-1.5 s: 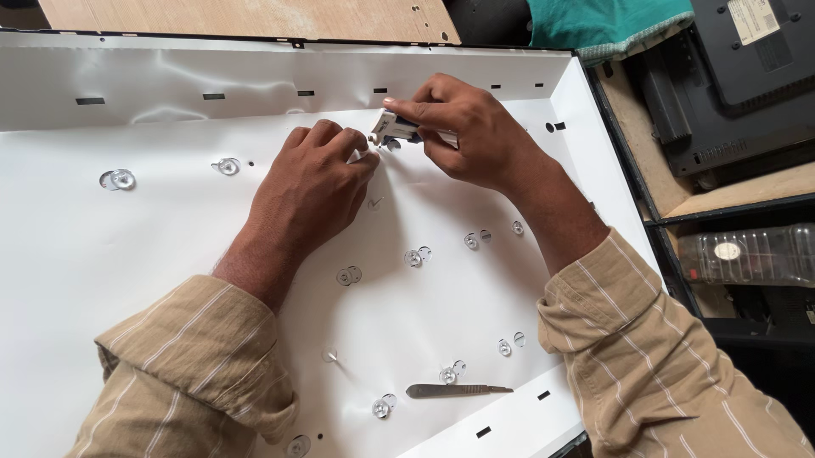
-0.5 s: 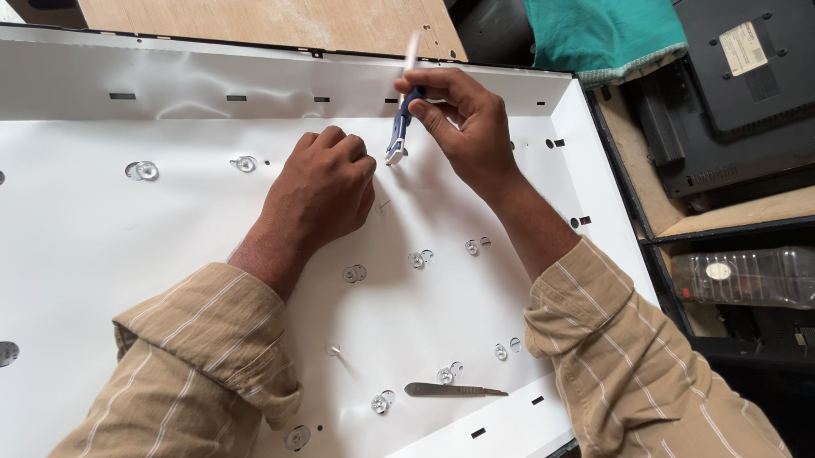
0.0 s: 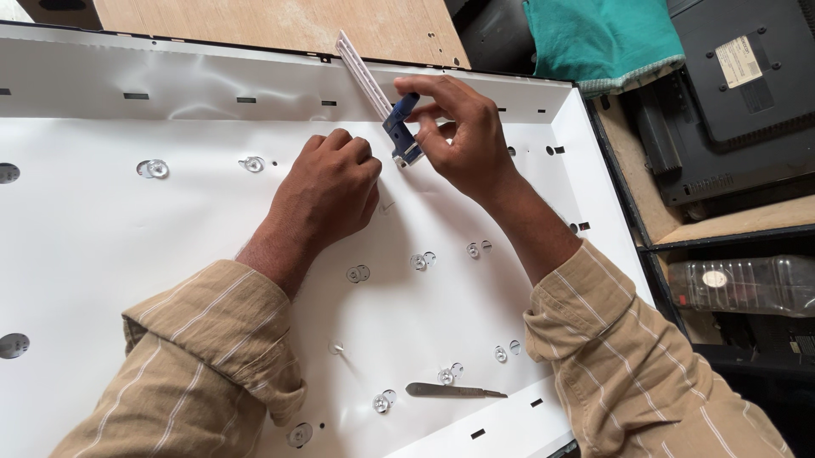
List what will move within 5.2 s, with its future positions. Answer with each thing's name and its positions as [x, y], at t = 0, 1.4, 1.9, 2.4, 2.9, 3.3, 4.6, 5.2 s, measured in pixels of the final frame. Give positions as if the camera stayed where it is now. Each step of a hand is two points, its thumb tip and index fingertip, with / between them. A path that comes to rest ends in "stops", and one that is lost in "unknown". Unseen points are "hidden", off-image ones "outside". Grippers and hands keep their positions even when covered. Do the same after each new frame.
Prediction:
blue and white circle cutter: [396, 125] [422, 138] [418, 125] [426, 123] [417, 123] [419, 131] [399, 109] [397, 86]
left hand: [366, 180]/[359, 182] [424, 146]/[437, 107] [417, 131]/[416, 114] [421, 125]/[430, 115] [414, 126]/[418, 121] [419, 136]/[425, 137] [418, 87]/[401, 67] [408, 104]/[406, 65]
right hand: [425, 119]/[399, 84] outside [591, 433]/[597, 424] [489, 399]/[497, 388] [476, 403]/[484, 392] [472, 405]/[479, 395] [472, 401]/[479, 390] [472, 398]/[479, 387]

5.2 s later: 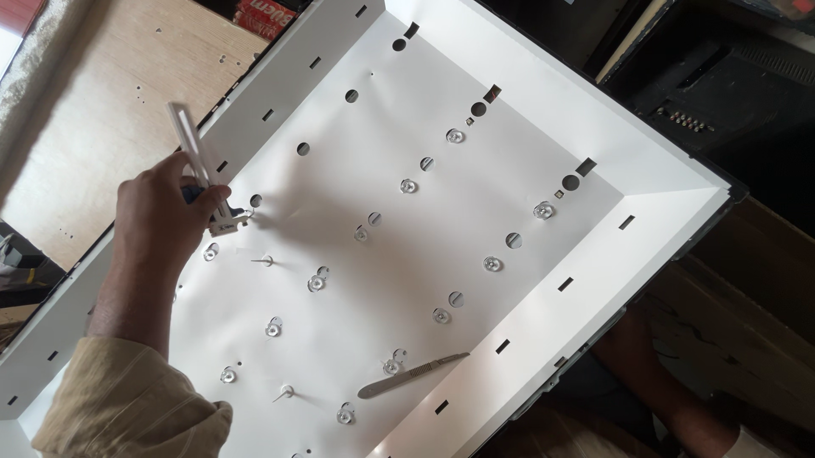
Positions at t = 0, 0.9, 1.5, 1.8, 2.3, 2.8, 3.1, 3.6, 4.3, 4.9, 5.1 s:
blue and white circle cutter: [208, 191] [229, 185] [238, 201] [227, 202] [163, 208] [197, 200] [207, 204] [216, 193] [221, 201] [139, 185] [57, 278]
left hand: [227, 193]/[200, 169] [241, 198]/[223, 182] [241, 209]/[245, 193] [205, 203]/[196, 150] [206, 204]/[162, 148] [241, 225]/[201, 207] [275, 262]/[236, 233] [270, 258]/[240, 229] [271, 256]/[239, 228] [231, 261]/[206, 230] [155, 315]/[148, 250]
right hand: [580, 325]/[584, 307] [585, 321]/[587, 308] [595, 323]/[597, 308] [721, 256]/[723, 254] [108, 257]/[67, 249] [179, 176]/[185, 168] [194, 187]/[185, 173] [198, 186]/[196, 165] [190, 184]/[204, 166] [80, 157]/[168, 130] outside/[101, 204]

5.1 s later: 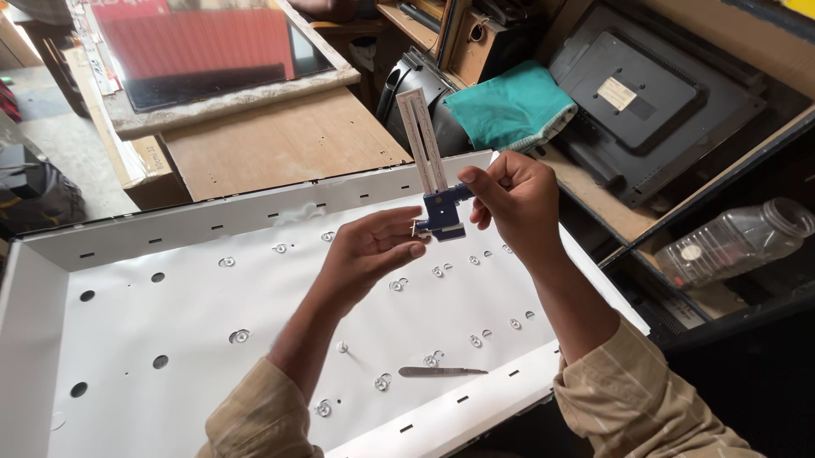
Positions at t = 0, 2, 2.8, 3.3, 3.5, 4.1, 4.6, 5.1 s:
blue and white circle cutter: [439, 204] [560, 249] [430, 260] [372, 315] [347, 311] [205, 308] [201, 312] [195, 315]
left hand: [417, 246]/[416, 214] outside [178, 319]/[157, 271] [242, 399]/[235, 351] [228, 391]/[227, 353] [218, 402]/[214, 387] [205, 418]/[199, 400] [207, 416]/[194, 404]
right hand: [466, 174]/[485, 193] [583, 228]/[555, 227] [433, 248]/[425, 225] [378, 303]/[369, 285] [351, 300]/[340, 279] [220, 303]/[194, 280] [217, 307]/[194, 301] [211, 309]/[187, 306]

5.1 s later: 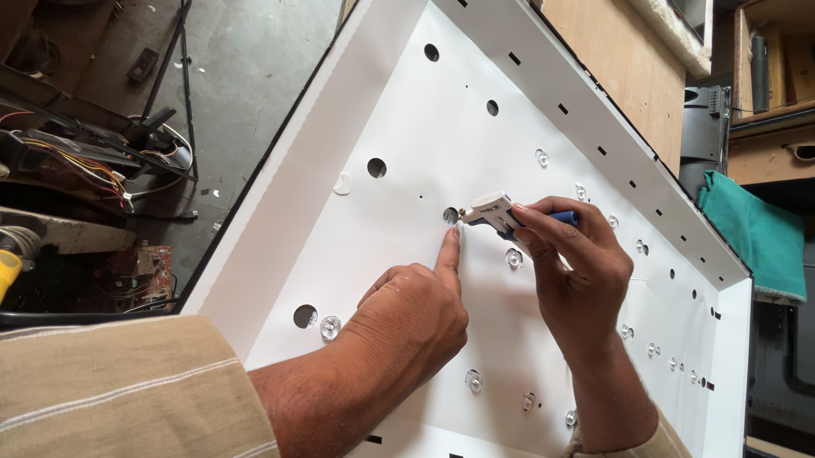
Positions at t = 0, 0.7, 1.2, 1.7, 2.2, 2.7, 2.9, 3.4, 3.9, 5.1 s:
blue and white circle cutter: [502, 216] [497, 216] [500, 228] [496, 229] [490, 219] [484, 220] [496, 226] [493, 208] [496, 207] [486, 209]
left hand: [388, 306]/[388, 283] [392, 306]/[388, 282] [391, 302]/[394, 276] [378, 316]/[381, 259] [386, 211]/[383, 209] [386, 189]/[390, 181] [381, 192]/[386, 181] [382, 179]/[379, 172] [379, 112]/[389, 92] [344, 142]/[380, 26]
right hand: [519, 227]/[518, 206] [533, 224]/[500, 203] [523, 241]/[519, 210] [509, 236]/[510, 186] [501, 222]/[519, 197] [505, 226]/[501, 195] [510, 234]/[498, 212] [514, 216]/[516, 184] [509, 200]/[516, 175] [495, 214]/[512, 188]

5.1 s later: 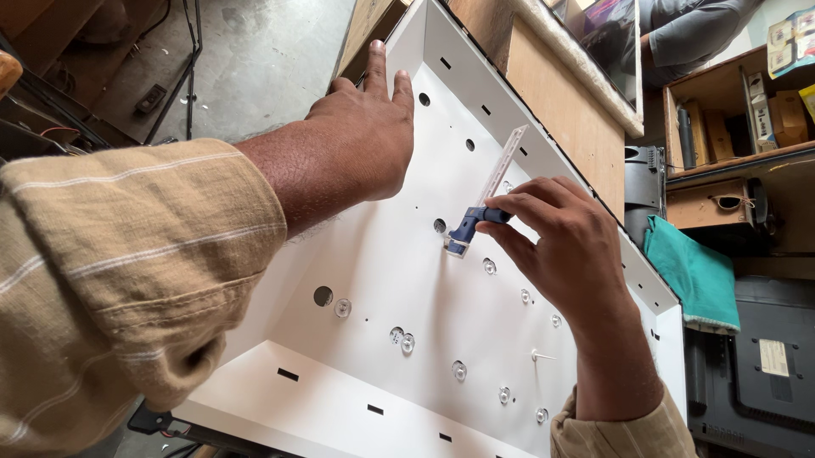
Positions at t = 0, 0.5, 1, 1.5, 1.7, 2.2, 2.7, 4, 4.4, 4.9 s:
blue and white circle cutter: [471, 221] [471, 223] [674, 345] outside outside outside outside [674, 407] [563, 261] [471, 178]
left hand: [356, 157]/[396, 70] [358, 157]/[397, 76] [414, 277]/[399, 279] [449, 272]/[440, 262] [417, 265]/[416, 268] [399, 190]/[418, 190] [430, 241]/[421, 243] [368, 204]/[383, 201] [370, 204]/[375, 193] [375, 124]/[358, 59]
right hand: [478, 227]/[493, 205] [482, 220]/[521, 222] [709, 356]/[709, 359] outside outside outside outside [696, 422]/[702, 428] [595, 259]/[600, 254] [496, 182]/[496, 167]

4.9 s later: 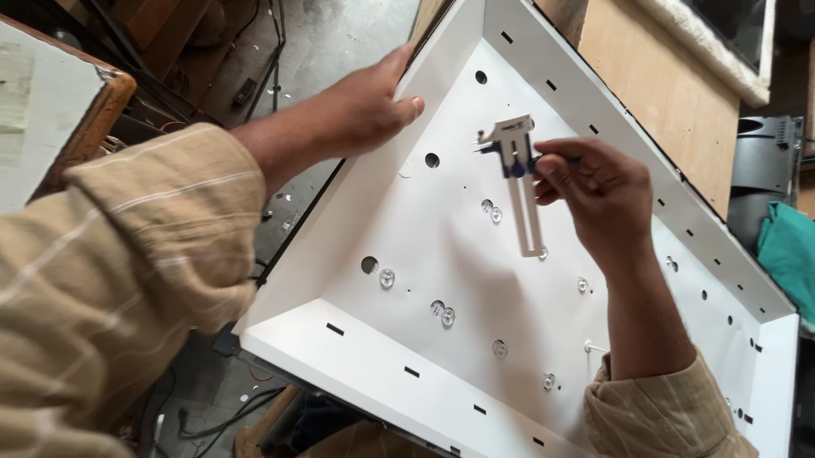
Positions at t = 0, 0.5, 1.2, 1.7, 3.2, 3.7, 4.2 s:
blue and white circle cutter: [517, 158] [499, 163] [478, 159] [467, 164] [472, 155] [484, 156] [491, 257]
left hand: [418, 106]/[403, 41] [421, 141]/[419, 116] [406, 160]/[401, 125] [403, 160]/[394, 125] [405, 166]/[399, 134] stops
right hand: [544, 162]/[545, 145] [506, 169]/[514, 144] [487, 171]/[487, 134] [480, 174]/[478, 138] [501, 151]/[509, 131] [502, 166]/[504, 138] [488, 208]/[447, 162]

